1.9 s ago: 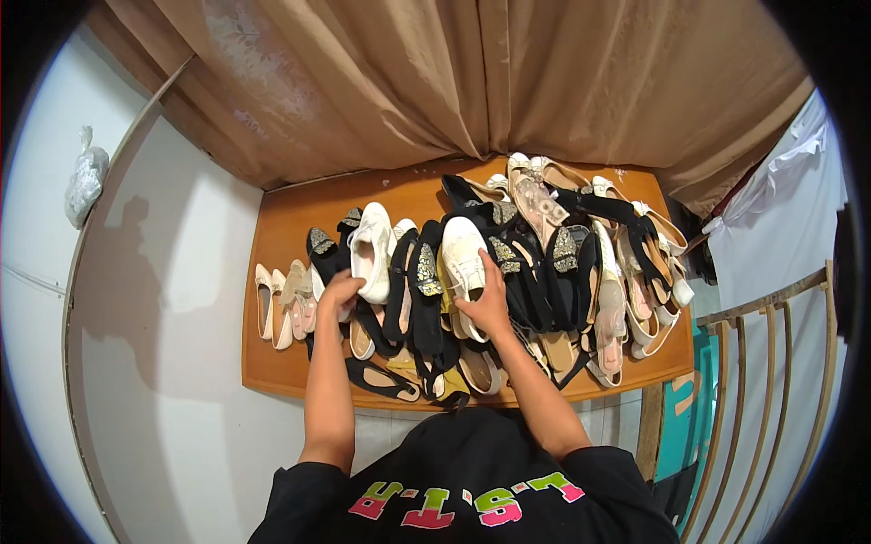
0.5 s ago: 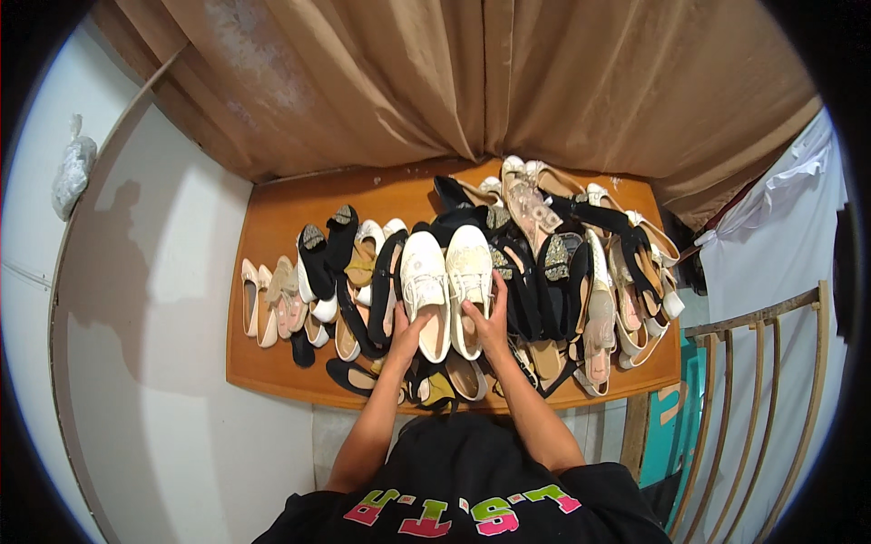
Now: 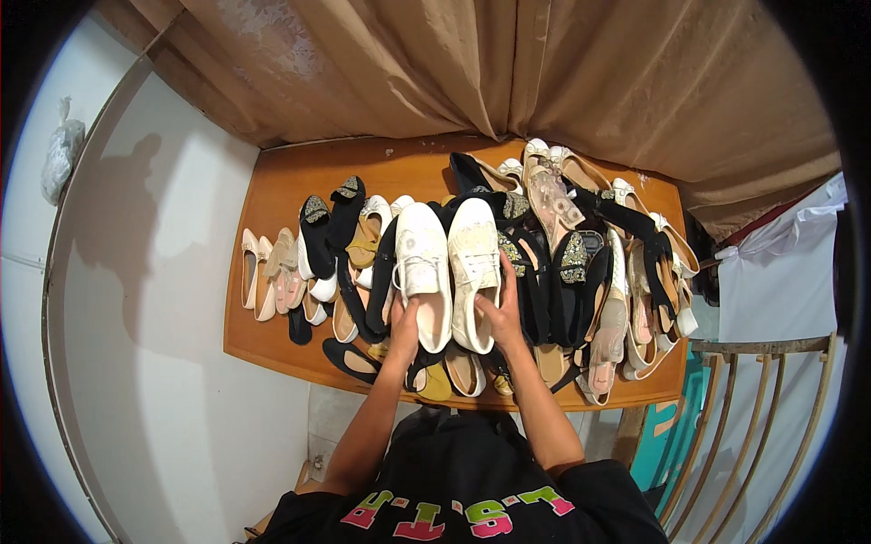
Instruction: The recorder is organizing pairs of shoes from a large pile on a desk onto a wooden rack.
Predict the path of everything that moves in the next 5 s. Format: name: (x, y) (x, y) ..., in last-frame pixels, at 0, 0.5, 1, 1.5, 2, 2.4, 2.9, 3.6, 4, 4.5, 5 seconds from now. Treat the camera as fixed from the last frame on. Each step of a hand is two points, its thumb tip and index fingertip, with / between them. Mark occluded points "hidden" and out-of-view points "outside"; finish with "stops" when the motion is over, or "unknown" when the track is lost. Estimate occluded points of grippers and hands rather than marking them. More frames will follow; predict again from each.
white lace-up sneaker: (423, 275) (424, 279) (412, 278) (403, 255) (396, 248) (456, 295) (598, 510) outside hidden hidden hidden
white lace-up sneaker: (475, 273) (480, 275) (460, 276) (464, 264) (467, 256) (529, 309) (597, 524) hidden hidden hidden hidden
left hand: (416, 297)/(415, 281) (426, 279)/(429, 273) (416, 284)/(422, 275) (392, 277)/(392, 247) (379, 273)/(382, 222) (432, 318)/(439, 253) (571, 494)/(600, 458) outside unknown
right hand: (477, 298)/(498, 254) (474, 292)/(478, 269) (467, 296)/(466, 267) (471, 284)/(500, 244) (471, 280)/(509, 238) (533, 345)/(578, 306) (586, 534)/(612, 523) unknown

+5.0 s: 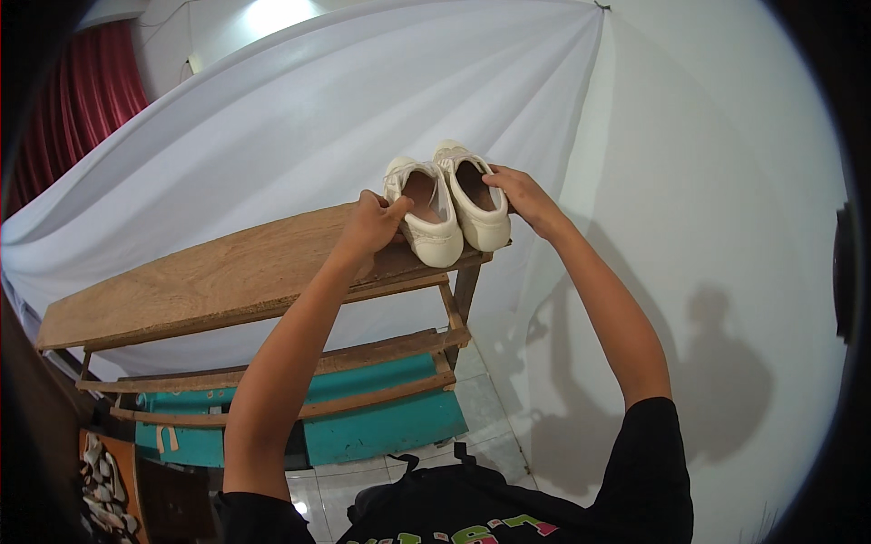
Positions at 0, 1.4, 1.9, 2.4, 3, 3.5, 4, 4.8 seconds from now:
left hand: (407, 195)/(386, 209) (366, 290)/(353, 264) (268, 539)/(261, 535) outside unknown
right hand: (488, 173)/(476, 172) (534, 249)/(530, 233) (326, 471)/(322, 468) outside unknown

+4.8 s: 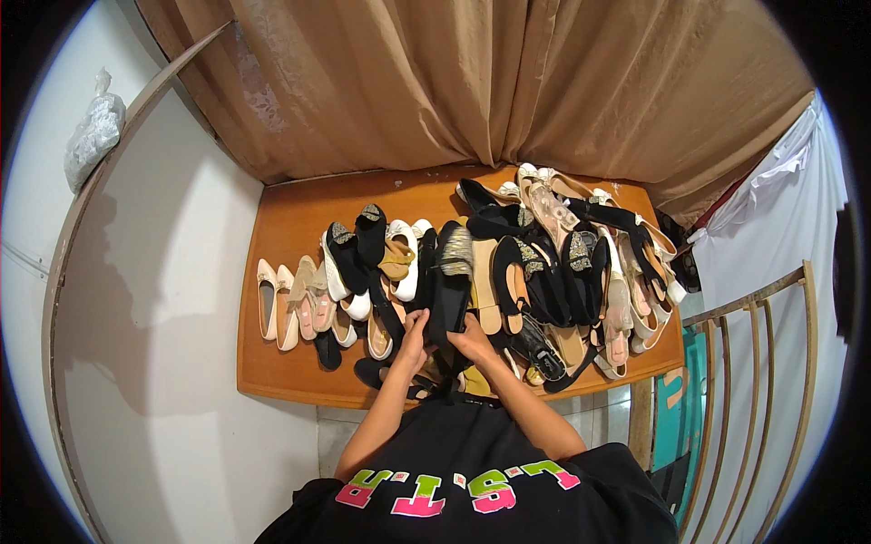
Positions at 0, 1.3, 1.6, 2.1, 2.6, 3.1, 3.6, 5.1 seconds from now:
black loafer with gold embroidery: (452, 283) (470, 280) (513, 288) (546, 282) (500, 281) (484, 291) (478, 285) (450, 282)
black loafer with gold embroidery: (539, 282) (532, 274) (523, 277) (551, 286) (539, 273) (531, 279) (532, 279) (486, 291)
black loafer with gold embroidery: (581, 275) (581, 275) (581, 275) (581, 275) (581, 275) (581, 275) (572, 276) (530, 291)
left hand: (424, 311)/(430, 312) (480, 316)/(475, 298) (512, 315)/(512, 309) (538, 301)/(527, 290) (509, 310)/(482, 288) (475, 305)/(461, 298) (474, 302)/(457, 289) (494, 320)/(468, 293)
right hand: (446, 330)/(448, 318) (521, 307)/(530, 291) (540, 314)/(536, 295) (558, 308)/(565, 271) (537, 299)/(559, 258) (542, 287)/(551, 267) (562, 321)/(571, 290) (522, 316)/(542, 297)

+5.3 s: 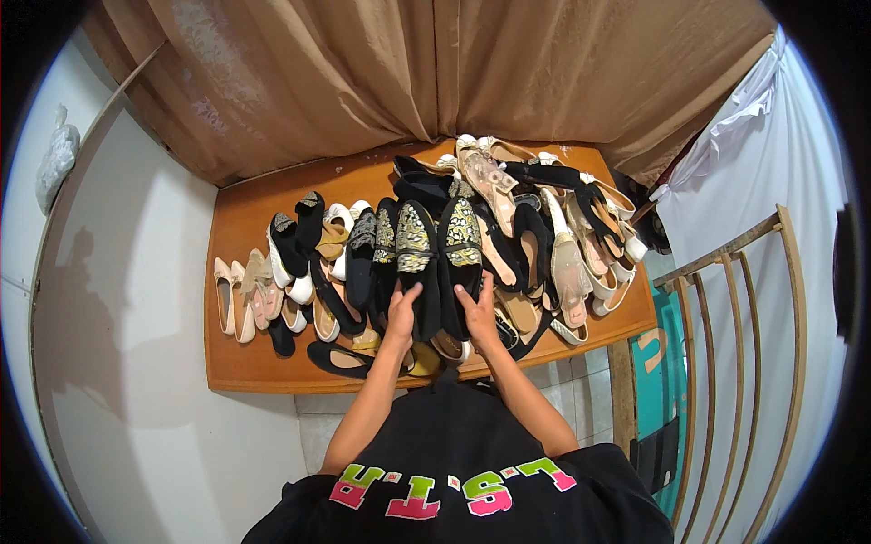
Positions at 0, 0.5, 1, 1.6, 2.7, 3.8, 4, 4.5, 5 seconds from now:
black loafer with gold embroidery: (416, 268) (420, 292) (490, 304) (624, 496) hidden hidden hidden hidden hidden
black loafer with gold embroidery: (461, 264) (451, 292) (536, 323) (623, 518) hidden hidden hidden hidden hidden
left hand: (424, 288)/(407, 273) (425, 311)/(434, 304) (478, 327)/(481, 299) (609, 504)/(629, 481) unknown
right hand: (457, 286)/(472, 270) (448, 312)/(448, 293) (525, 351)/(546, 333) (606, 528)/(622, 530) unknown

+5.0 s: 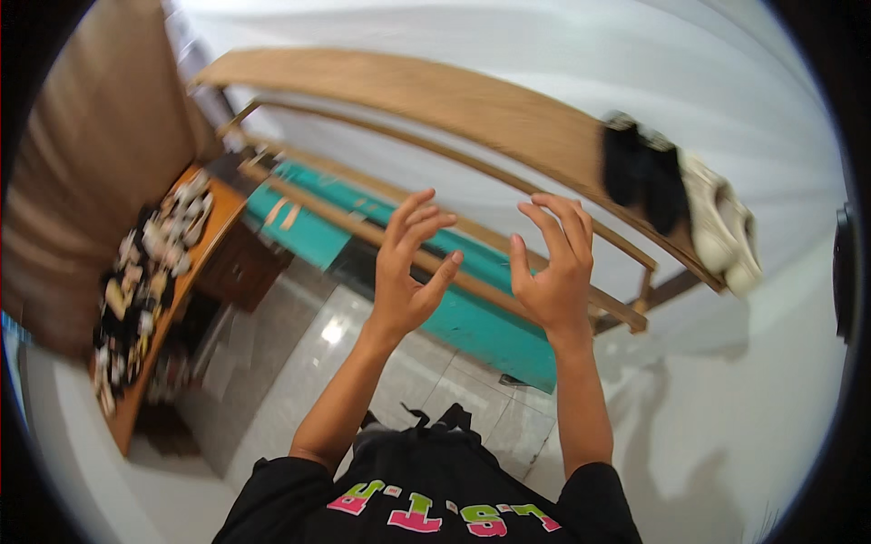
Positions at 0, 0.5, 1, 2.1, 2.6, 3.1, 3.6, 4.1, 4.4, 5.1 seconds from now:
black loafer with gold embroidery: (127, 318) (127, 318) (127, 318) (131, 314) (143, 324) (135, 330) (140, 317) (141, 314) (146, 316) (139, 305)
black loafer with gold embroidery: (115, 272) (115, 272) (115, 272) (115, 272) (115, 272) (115, 272) (113, 274) (121, 287) (140, 292) (125, 282)
left hand: (456, 255)/(451, 222) (199, 372)/(193, 364) (158, 386)/(155, 382) (119, 335)/(115, 339) (118, 349)/(128, 344) (129, 329)/(134, 330) (129, 324)/(135, 328) (124, 317)/(134, 317) (130, 320)/(135, 321) (117, 308)/(129, 300)
right hand: (521, 242)/(524, 211) (225, 329)/(216, 317) (165, 345)/(159, 339) (128, 335)/(122, 321) (124, 326)/(122, 317) (117, 287)/(118, 278) (117, 278)/(119, 278) (124, 306)/(123, 298) (144, 303)/(145, 288) (125, 300)/(124, 289)

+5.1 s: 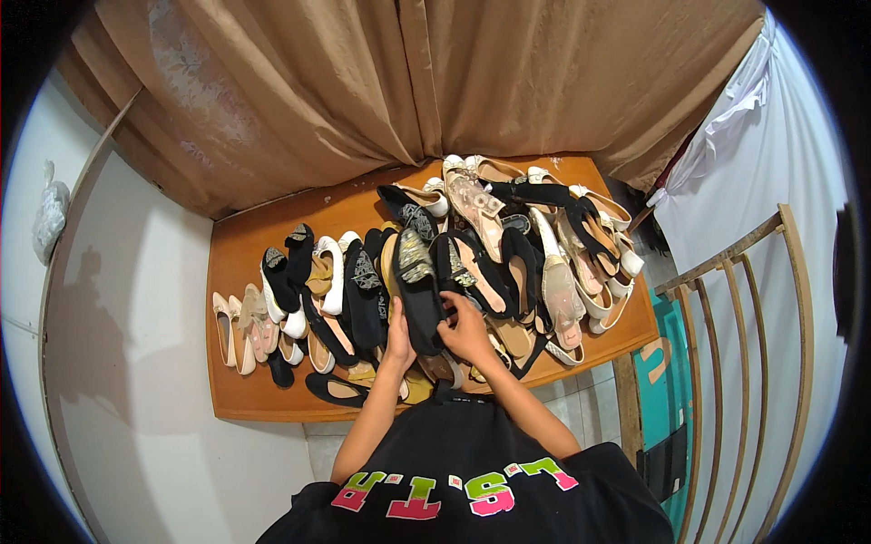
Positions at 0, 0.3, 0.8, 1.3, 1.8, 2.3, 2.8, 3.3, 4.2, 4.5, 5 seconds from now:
black loafer with gold embroidery: (416, 288) (406, 292) (406, 295) (416, 298) (458, 276) (440, 296) (424, 299) (430, 303) (450, 291) (451, 296) (433, 297)
black loafer with gold embroidery: (456, 283) (466, 286) (451, 292) (456, 293) (488, 277) (468, 277) (471, 285) (468, 289) (474, 285) (477, 286) (468, 287)
left hand: (398, 298)/(426, 296) (408, 316)/(394, 304) (408, 321)/(394, 305) (415, 323)/(402, 306) (464, 290)/(451, 279) (446, 301)/(446, 291) (420, 305)/(425, 295) (429, 304)/(431, 294) (444, 281)/(438, 269) (422, 285)/(442, 277) (424, 289)/(423, 283)
right hand: (443, 322)/(445, 293) (471, 302)/(482, 286) (445, 317)/(457, 315) (460, 317)/(474, 305) (496, 293)/(501, 294) (465, 305)/(468, 299) (487, 311)/(494, 286) (464, 314)/(488, 283) (484, 291)/(488, 292) (464, 305)/(473, 300) (482, 301)/(489, 278)

